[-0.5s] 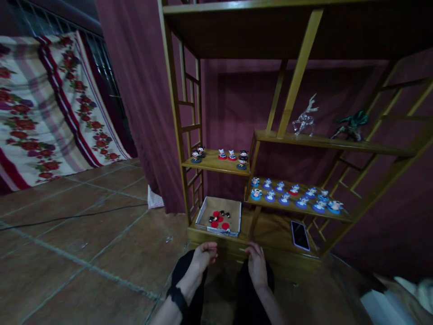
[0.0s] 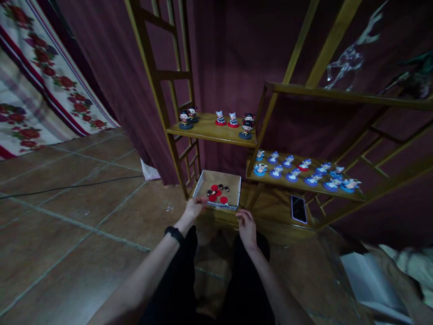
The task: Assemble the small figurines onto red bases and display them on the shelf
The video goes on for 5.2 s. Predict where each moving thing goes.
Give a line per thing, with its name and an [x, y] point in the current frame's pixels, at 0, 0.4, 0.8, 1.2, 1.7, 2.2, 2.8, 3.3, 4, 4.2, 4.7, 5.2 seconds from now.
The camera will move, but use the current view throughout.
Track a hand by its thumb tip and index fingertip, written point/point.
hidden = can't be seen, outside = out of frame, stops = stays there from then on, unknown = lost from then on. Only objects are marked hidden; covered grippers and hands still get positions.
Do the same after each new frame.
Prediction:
small black-haired figurine: [213, 192] [217, 190] [220, 187] [223, 185] [227, 181] [226, 181] [224, 181] [226, 181] [222, 178] [223, 179] [223, 181] [218, 187]
round red base: [212, 198] [212, 198] [215, 193] [217, 187] [220, 180] [221, 180] [220, 179] [222, 180] [222, 183] [222, 184] [221, 186] [215, 192]
left hand: [208, 202]/[208, 200] [209, 195]/[208, 194] [209, 193]/[209, 192] [215, 193]/[214, 191] [220, 181]/[219, 182] [222, 181]/[221, 181] [221, 181]/[221, 181] [223, 183]/[223, 182] [222, 179]/[222, 179] [223, 180]/[223, 180] [223, 182]/[222, 182] [217, 190]/[215, 189]
right hand: [244, 220]/[236, 216] [220, 191]/[215, 187] [217, 192]/[214, 191] [221, 188]/[223, 185] [228, 182]/[229, 180] [226, 183]/[228, 180] [225, 182]/[226, 180] [226, 183]/[227, 180] [224, 183]/[226, 178] [224, 182]/[224, 179] [223, 183]/[223, 184] [217, 190]/[217, 192]

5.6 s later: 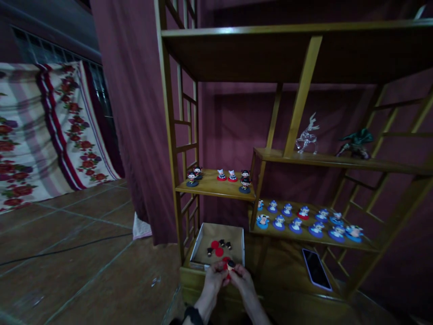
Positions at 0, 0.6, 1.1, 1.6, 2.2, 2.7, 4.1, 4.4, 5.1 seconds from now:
small black-haired figurine: [231, 265] [232, 281] [230, 284] [231, 276] [234, 277] [235, 289] [230, 265] [225, 243] [224, 228]
round red base: [227, 274] [228, 293] [225, 295] [228, 287] [235, 281] [237, 280] [226, 274] [221, 251] [220, 235]
left hand: [231, 269]/[226, 266] [234, 286]/[228, 284] [232, 289]/[225, 287] [230, 282]/[225, 279] [234, 285]/[232, 278] [234, 288]/[234, 277] [234, 280]/[230, 269] [231, 259]/[226, 247] [228, 240]/[224, 228]
right hand: [229, 270]/[231, 273] [231, 290]/[231, 286] [229, 291]/[231, 294] [235, 285]/[232, 278] [239, 286]/[240, 275] [240, 291]/[239, 279] [231, 272]/[231, 268] [228, 250]/[227, 247] [227, 234]/[227, 232]

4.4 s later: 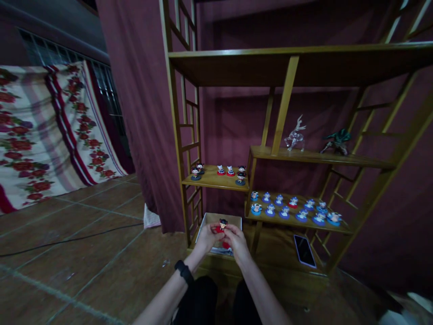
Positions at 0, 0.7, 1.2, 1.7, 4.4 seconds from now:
small black-haired figurine: [223, 224] [222, 212] [220, 211] [214, 204] hidden
round red base: [219, 230] [218, 217] [217, 214] [213, 210] hidden
left hand: [227, 235]/[224, 228] [225, 221]/[222, 212] [224, 218]/[221, 209] [218, 212]/[214, 208] [212, 172]/[207, 167]
right hand: [224, 229]/[225, 227] [224, 216]/[224, 215] [221, 212]/[223, 212] [220, 207]/[219, 204] [258, 274]/[253, 276]

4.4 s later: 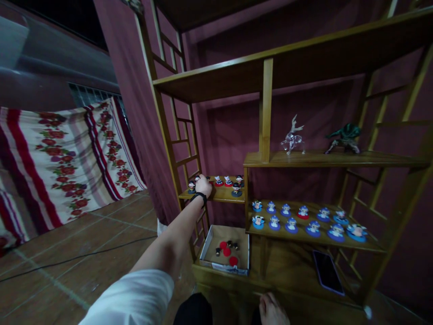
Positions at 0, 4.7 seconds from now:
left hand: [210, 184]/[204, 179] [209, 242]/[208, 239]

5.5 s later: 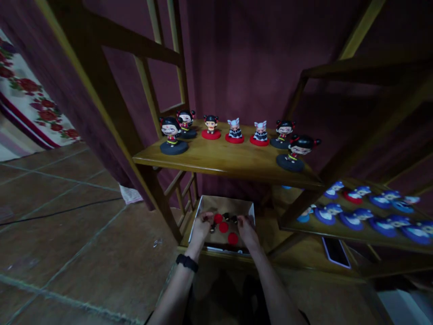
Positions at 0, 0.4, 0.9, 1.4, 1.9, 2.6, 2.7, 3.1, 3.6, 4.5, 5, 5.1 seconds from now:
small black-haired figurine: [235, 219] [235, 219] [236, 212] [242, 209] [237, 208] [235, 210] [235, 210] [234, 210] [232, 211] [227, 211] [229, 218] [229, 218]
round red base: [223, 227] [223, 227] [226, 220] [228, 213] [228, 211] [227, 211] [226, 211] [225, 212] [225, 212] [226, 218] [231, 210] [229, 211]
left hand: [214, 216]/[214, 214] [211, 219]/[212, 217] [225, 229]/[227, 224] [228, 215]/[228, 211] [225, 214]/[225, 209] [225, 211]/[226, 209] [225, 211]/[227, 209] [224, 210]/[226, 210] [223, 211]/[225, 211] [227, 215]/[225, 209] stops
right hand: [240, 221]/[236, 217] [236, 223]/[233, 216] [238, 215]/[238, 208] [243, 211]/[245, 204] [234, 210]/[236, 203] [232, 212]/[234, 205] [233, 211]/[235, 205] [231, 213]/[234, 206] [230, 214]/[230, 208] [228, 214]/[229, 206] [236, 217]/[231, 208] [238, 218]/[231, 210]

